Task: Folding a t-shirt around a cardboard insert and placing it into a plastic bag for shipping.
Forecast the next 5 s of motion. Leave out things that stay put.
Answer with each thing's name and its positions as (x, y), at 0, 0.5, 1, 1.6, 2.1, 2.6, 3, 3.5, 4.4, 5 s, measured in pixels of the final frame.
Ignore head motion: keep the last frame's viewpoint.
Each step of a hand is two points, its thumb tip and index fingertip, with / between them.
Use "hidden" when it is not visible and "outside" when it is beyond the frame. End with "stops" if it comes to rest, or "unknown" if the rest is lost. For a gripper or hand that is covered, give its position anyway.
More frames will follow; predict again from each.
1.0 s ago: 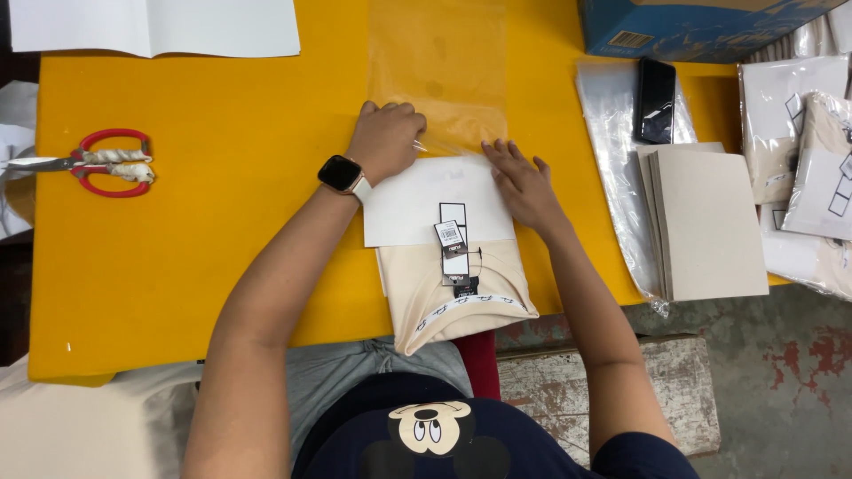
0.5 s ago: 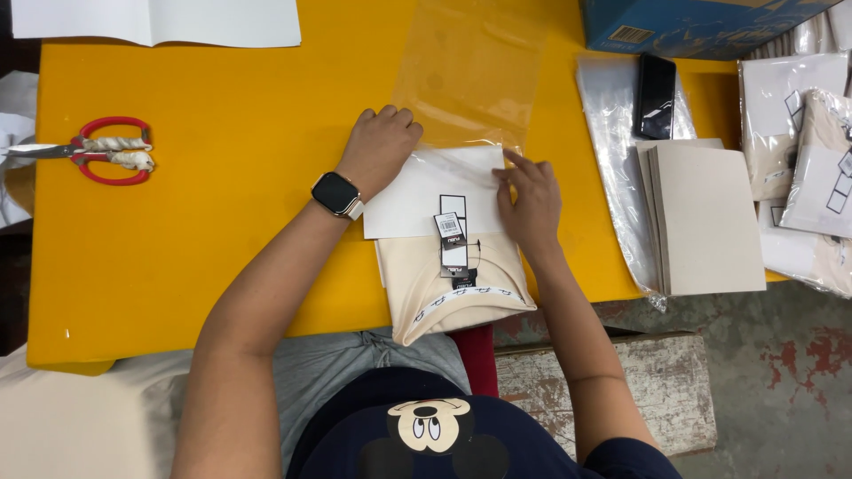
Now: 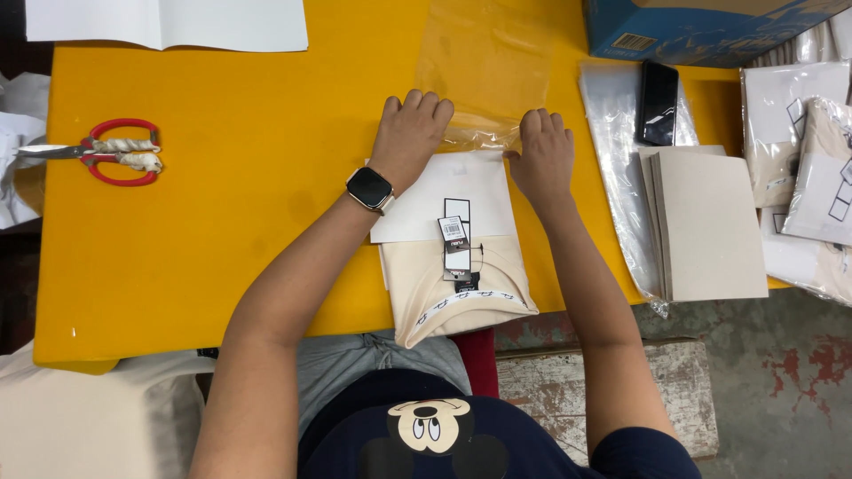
clear plastic bag: (485, 67) (465, 57) (448, 51) (444, 70) (447, 85) (435, 100) (422, 106) (418, 107) (426, 157) (436, 192)
left hand: (430, 122)/(439, 118) (420, 103)/(433, 104) (415, 105)/(418, 100) (399, 135)/(402, 136) (373, 141)/(384, 145) (353, 169)/(360, 172) (349, 184)/(360, 184) (356, 188)/(368, 184) (389, 278)/(394, 265) (387, 307)/(395, 293)
right hand: (511, 155)/(525, 138) (535, 114)/(523, 107) (507, 119)/(505, 108) (500, 156)/(488, 136) (485, 197)/(475, 168) (476, 207)/(464, 179) (481, 207)/(466, 180) (479, 204)/(465, 177) (487, 342)/(491, 242) (487, 335)/(497, 274)

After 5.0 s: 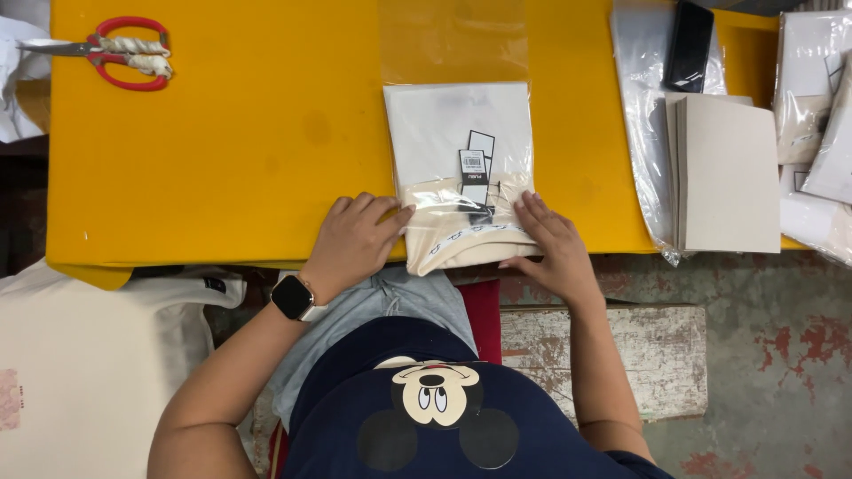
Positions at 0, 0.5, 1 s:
folded cream t-shirt with white sheet and tags: (463, 177) (454, 127) (449, 130)
left hand: (400, 229)/(409, 215) (400, 223)/(409, 206) (488, 236)/(508, 214)
right hand: (498, 267)/(513, 204) (501, 199)/(528, 198) (532, 245)/(541, 240)

